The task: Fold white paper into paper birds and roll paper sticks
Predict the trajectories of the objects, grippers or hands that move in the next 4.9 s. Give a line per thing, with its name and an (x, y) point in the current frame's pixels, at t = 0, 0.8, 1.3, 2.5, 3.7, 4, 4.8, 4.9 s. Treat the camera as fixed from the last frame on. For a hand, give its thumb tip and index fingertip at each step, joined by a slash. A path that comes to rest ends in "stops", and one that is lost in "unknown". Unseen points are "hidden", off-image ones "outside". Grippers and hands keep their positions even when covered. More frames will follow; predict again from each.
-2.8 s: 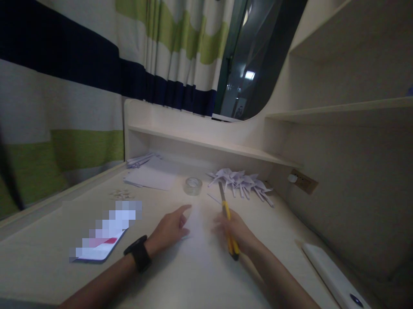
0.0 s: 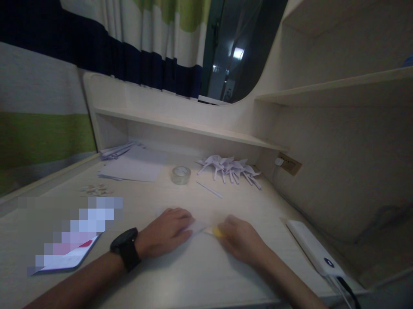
yellow utility knife: (221, 233) (219, 226) (219, 226) (232, 224) (260, 235) (236, 217) (257, 222) (257, 222)
folded white paper triangle: (195, 227) (194, 227) (193, 226) (189, 227) (193, 213) (195, 214) (194, 213) (191, 214)
left hand: (192, 232)/(197, 227) (185, 238)/(197, 225) (183, 240)/(194, 221) (183, 242)/(191, 219) (190, 222)/(193, 205) (189, 222)/(192, 208) (190, 227)/(192, 212) (189, 224)/(190, 209)
right hand: (223, 239)/(222, 238) (224, 231)/(219, 230) (223, 231)/(217, 228) (234, 226)/(231, 223) (202, 214)/(198, 206) (230, 217)/(224, 203) (209, 220)/(201, 210) (200, 219)/(195, 213)

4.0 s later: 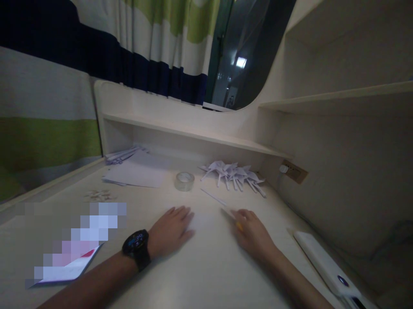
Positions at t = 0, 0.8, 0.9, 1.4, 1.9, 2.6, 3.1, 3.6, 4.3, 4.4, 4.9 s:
yellow utility knife: (242, 227) (264, 234) (264, 234) (264, 234) (264, 234) (259, 231) (262, 234) (260, 229) (228, 228) (224, 227) (233, 220)
folded white paper triangle: (199, 223) (198, 222) (195, 223) (194, 221) (199, 202) (196, 238) (187, 244) (182, 245) (197, 251) (202, 253) (202, 248)
left hand: (193, 231)/(196, 216) (194, 237)/(196, 221) (193, 234)/(195, 217) (187, 233)/(187, 215) (187, 203)/(180, 191) (188, 223)/(182, 231) (183, 223)/(176, 230) (183, 219)/(186, 219) (187, 265)/(193, 251) (193, 273)/(199, 252) (194, 266)/(193, 258)
right hand: (235, 227)/(229, 212) (214, 230)/(206, 218) (205, 229)/(199, 222) (204, 222)/(204, 215) (213, 205)/(216, 209) (243, 220)/(243, 215) (252, 223)/(251, 216) (259, 225)/(250, 214) (209, 226)/(196, 221) (205, 226)/(196, 222) (214, 214)/(212, 211)

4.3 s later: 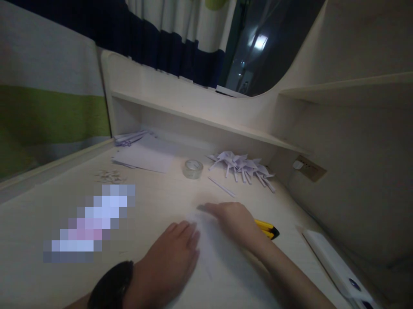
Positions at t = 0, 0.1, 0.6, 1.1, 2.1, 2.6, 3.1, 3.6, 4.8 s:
yellow utility knife: (242, 221) (237, 220) (247, 214) (252, 217) (252, 226) (253, 225) (252, 225) (252, 226) (255, 228)
folded white paper triangle: (206, 240) (210, 242) (212, 237) (199, 229) (200, 222) stops
left hand: (197, 252)/(202, 240) (202, 260)/(207, 240) (203, 254)/(202, 246) (201, 230)/(202, 235) (200, 237)/(210, 233) stops
right hand: (218, 216)/(205, 210) (214, 216)/(205, 211) (224, 205)/(222, 202) (230, 213)/(222, 207) (229, 234)/(216, 224) (229, 234)/(217, 225) (228, 233)/(216, 225) (228, 234)/(216, 226) (226, 233)/(218, 228)

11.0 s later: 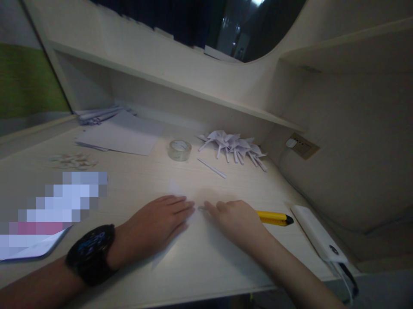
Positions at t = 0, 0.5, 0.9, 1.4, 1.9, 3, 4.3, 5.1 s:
folded white paper triangle: (181, 214) (180, 215) (180, 215) (179, 217) (180, 216) (183, 212) (182, 203) (180, 201)
left hand: (188, 225)/(198, 212) (188, 224)/(199, 211) (190, 222)/(199, 212) (190, 223)/(199, 213) (188, 221)/(198, 213) (181, 225)/(201, 215) (184, 217)/(203, 215) (176, 221)/(205, 216)
right hand: (217, 215)/(209, 207) (217, 215)/(210, 206) (217, 215)/(209, 205) (217, 215)/(211, 207) (217, 214)/(211, 208) (227, 205)/(213, 194) (231, 211)/(216, 205) (226, 214)/(218, 210)

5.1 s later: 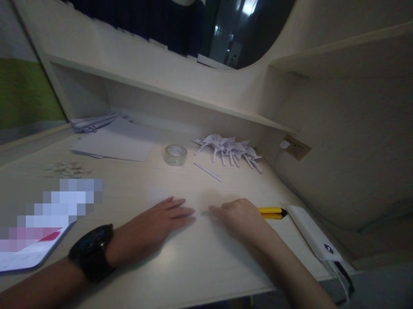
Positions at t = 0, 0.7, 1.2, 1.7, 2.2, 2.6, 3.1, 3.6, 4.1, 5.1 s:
left hand: (171, 226)/(199, 220) (171, 226)/(199, 220) (175, 226)/(198, 220) (186, 232)/(203, 221) (185, 233)/(202, 220) (188, 234)/(203, 222) (190, 232)/(203, 222) (188, 233)/(202, 221) (187, 233)/(202, 221) (175, 210)/(176, 205)
right hand: (221, 217)/(214, 213) (223, 217)/(214, 213) (222, 218)/(214, 215) (221, 219)/(216, 217) (221, 219)/(215, 216) (221, 219)/(214, 215) (220, 219)/(216, 216) (220, 219)/(216, 216) (220, 218)/(215, 216) (230, 208)/(214, 200)

